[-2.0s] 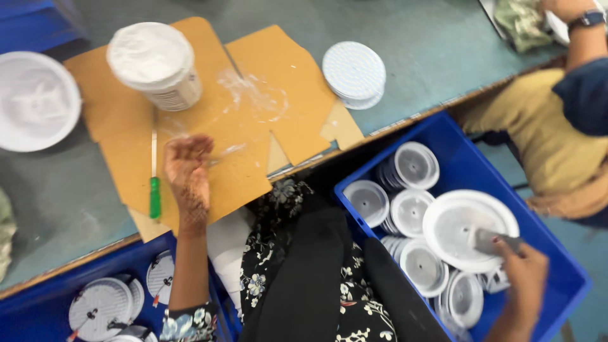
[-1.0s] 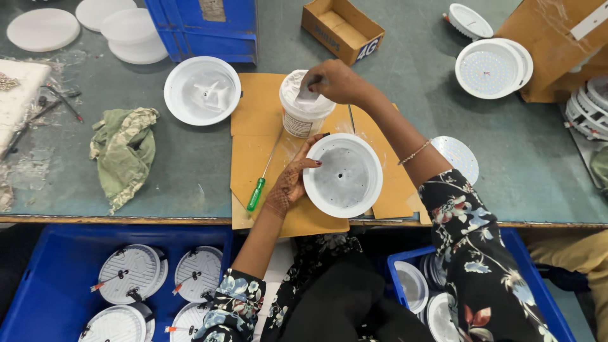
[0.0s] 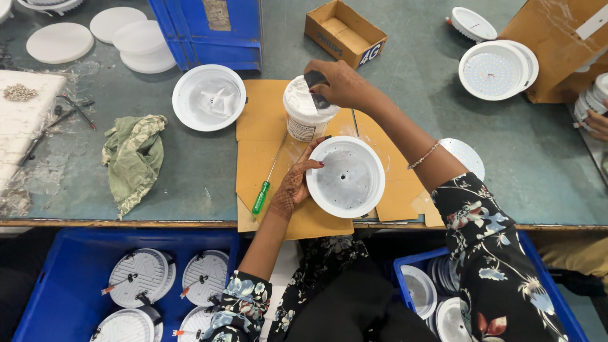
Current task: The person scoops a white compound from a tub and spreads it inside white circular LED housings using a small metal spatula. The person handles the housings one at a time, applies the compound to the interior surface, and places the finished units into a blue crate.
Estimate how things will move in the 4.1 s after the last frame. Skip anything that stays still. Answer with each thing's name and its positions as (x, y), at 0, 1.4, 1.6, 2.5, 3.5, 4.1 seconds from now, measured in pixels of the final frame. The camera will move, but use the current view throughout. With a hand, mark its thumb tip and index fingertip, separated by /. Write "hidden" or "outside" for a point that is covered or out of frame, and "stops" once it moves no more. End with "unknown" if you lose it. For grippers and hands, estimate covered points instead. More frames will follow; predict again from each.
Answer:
small metal spatula: (318, 89) (368, 149) (348, 166) (383, 175) (357, 195) (363, 202)
white circular LED housing: (345, 177) (340, 175) (340, 175) (360, 189) (355, 183) (356, 185)
left hand: (320, 168)/(325, 139) (308, 150)/(322, 146) (311, 152)/(322, 144) (357, 173)/(355, 149) (352, 148)/(359, 141) (356, 155)/(358, 142)
right hand: (313, 91)/(309, 76) (373, 158)/(367, 143) (356, 185)/(349, 158) (382, 174)/(381, 172) (359, 218)/(341, 208) (366, 209)/(362, 193)

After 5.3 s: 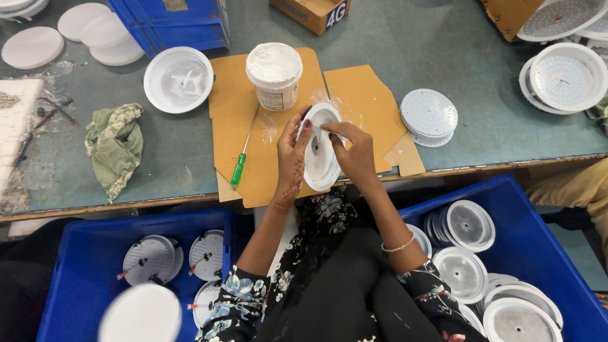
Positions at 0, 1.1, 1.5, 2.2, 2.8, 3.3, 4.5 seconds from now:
small metal spatula: (326, 133) (345, 143) (319, 142) (311, 167) (332, 170) (325, 138) (341, 158)
right hand: (333, 138)/(325, 128) (340, 144)/(341, 140) (316, 144)/(315, 133) (315, 174)/(302, 156) (332, 176)/(328, 157) (329, 138)/(319, 124) (343, 161)/(336, 148)

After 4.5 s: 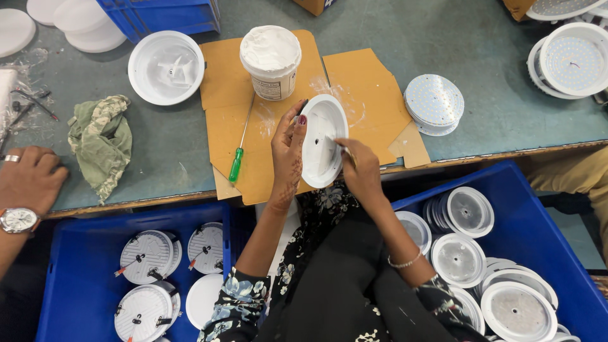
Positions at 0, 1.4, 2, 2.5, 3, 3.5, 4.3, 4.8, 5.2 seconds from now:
small metal spatula: (344, 150) (527, 152) (507, 141) (345, 135) (337, 155) (365, 146) (367, 146) (365, 168) (361, 151)
white circular LED housing: (321, 141) (333, 128) stops
round LED circuit plate: (434, 99) (434, 99) (445, 72) (331, 147) (329, 155) (336, 162) (342, 164) stops
left hand: (303, 119)/(305, 104) (457, 131)/(453, 74) (450, 69)/(441, 54) (293, 144)/(340, 122) (290, 147)/(341, 126) (322, 171)/(338, 133) (335, 172)/(342, 132) (337, 159)/(346, 133) (324, 149)/(344, 143)
right hand: (345, 153)/(338, 140) (534, 158)/(530, 148) (522, 150)/(517, 140) (354, 158)/(349, 126) (350, 183)/(336, 160) (357, 149)/(360, 144) (358, 148)/(365, 147) (352, 170)/(356, 157) (354, 152)/(352, 137)

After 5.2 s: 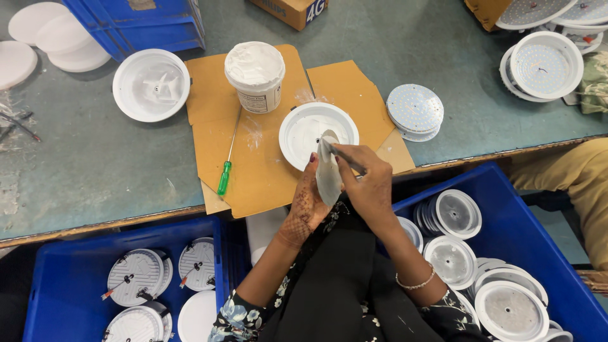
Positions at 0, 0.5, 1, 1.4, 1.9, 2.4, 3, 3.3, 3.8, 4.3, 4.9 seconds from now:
small metal spatula: (346, 158) (339, 184) (334, 193) (333, 182) (352, 204) (340, 204) (361, 172) (345, 169) (342, 188) (300, 41) (301, 34)
round LED circuit plate: (328, 168) (327, 167) (327, 168) (333, 172) (334, 175) (335, 178) (320, 163) (319, 161) (305, 154) (250, 150) (253, 152)
left hand: (310, 157)/(330, 151) (299, 146)/(336, 144) (298, 143)/(334, 139) (305, 145)/(340, 146) (305, 147)/(343, 150) (306, 150)/(344, 154) (291, 151)/(323, 141) (298, 156)/(321, 139) (270, 149)/(307, 131) (206, 158)/(245, 123) (206, 157)/(253, 123)
right hand: (339, 158)/(336, 144) (340, 189)/(328, 176) (338, 196)/(326, 181) (334, 188)/(324, 170) (348, 201)/(336, 189) (343, 205)/(329, 191) (354, 174)/(355, 166) (342, 171)/(340, 159) (339, 186)/(334, 174) (297, 39)/(304, 14) (302, 34)/(304, 13)

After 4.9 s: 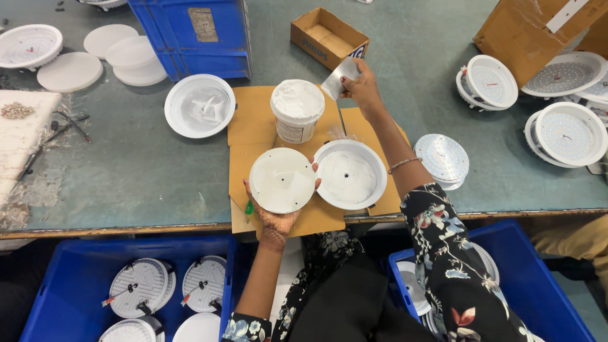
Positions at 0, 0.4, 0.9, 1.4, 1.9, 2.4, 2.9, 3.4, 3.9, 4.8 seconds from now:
small metal spatula: (340, 78) (339, 87) (343, 98) (333, 109) (332, 105) (320, 103) (311, 99) (316, 158) (319, 184) (343, 185)
round LED circuit plate: (282, 180) (283, 179) (283, 180) (284, 180) (283, 180) (284, 180) (283, 175) (290, 168) (298, 176) (315, 183)
left hand: (240, 179)/(287, 153) (240, 177)/(289, 152) (242, 177)/(288, 152) (241, 177)/(289, 153) (241, 177)/(290, 153) (242, 177)/(291, 153) (240, 173)/(286, 148) (246, 171)/(283, 146) (258, 172)/(299, 148) (285, 180)/(316, 157)
right hand: (341, 78)/(345, 61) (338, 85)/(341, 72) (345, 97)/(348, 89) (334, 106)/(339, 98) (333, 103)/(338, 94) (321, 99)/(324, 88) (308, 97)/(314, 89) (333, 173)/(319, 154) (343, 202)/(326, 186) (344, 189)/(338, 178)

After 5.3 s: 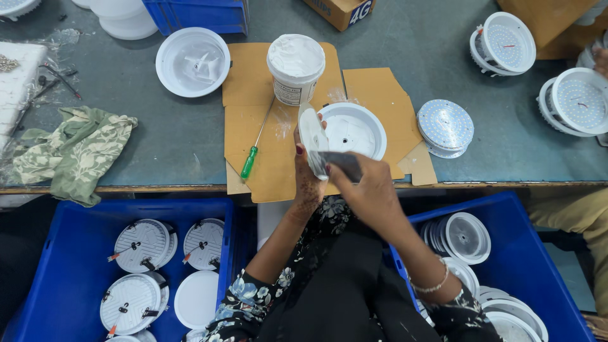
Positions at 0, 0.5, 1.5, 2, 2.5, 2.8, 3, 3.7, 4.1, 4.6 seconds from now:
small metal spatula: (339, 165) (330, 181) (348, 137) (342, 177) (333, 175) (318, 148) (312, 186) (546, 205) (548, 218) (549, 240)
white circular LED housing: (348, 138) (348, 138) (348, 138) (348, 138) (348, 138) (348, 138) (348, 138) (348, 138) (348, 138) (371, 129)
round LED circuit plate: (313, 142) (320, 143) (326, 155) (321, 152) (317, 152) (319, 153) (317, 149) (345, 141) (343, 143) (357, 134)
left hand: (297, 146)/(308, 117) (287, 137)/(326, 121) (289, 141)/(329, 132) (283, 139)/(327, 129) (282, 139)/(327, 129) (283, 140)/(330, 131) (280, 138)/(327, 129) (367, 158)/(361, 132) (328, 147)/(304, 121) (332, 120)/(326, 108)
right hand: (330, 168)/(332, 156) (334, 180)/(320, 165) (349, 142)/(339, 129) (349, 186)/(335, 172) (330, 179)/(327, 167) (323, 159)/(314, 137) (325, 203)/(311, 175) (546, 208)/(545, 201) (549, 223)/(546, 215) (552, 242)/(549, 238)

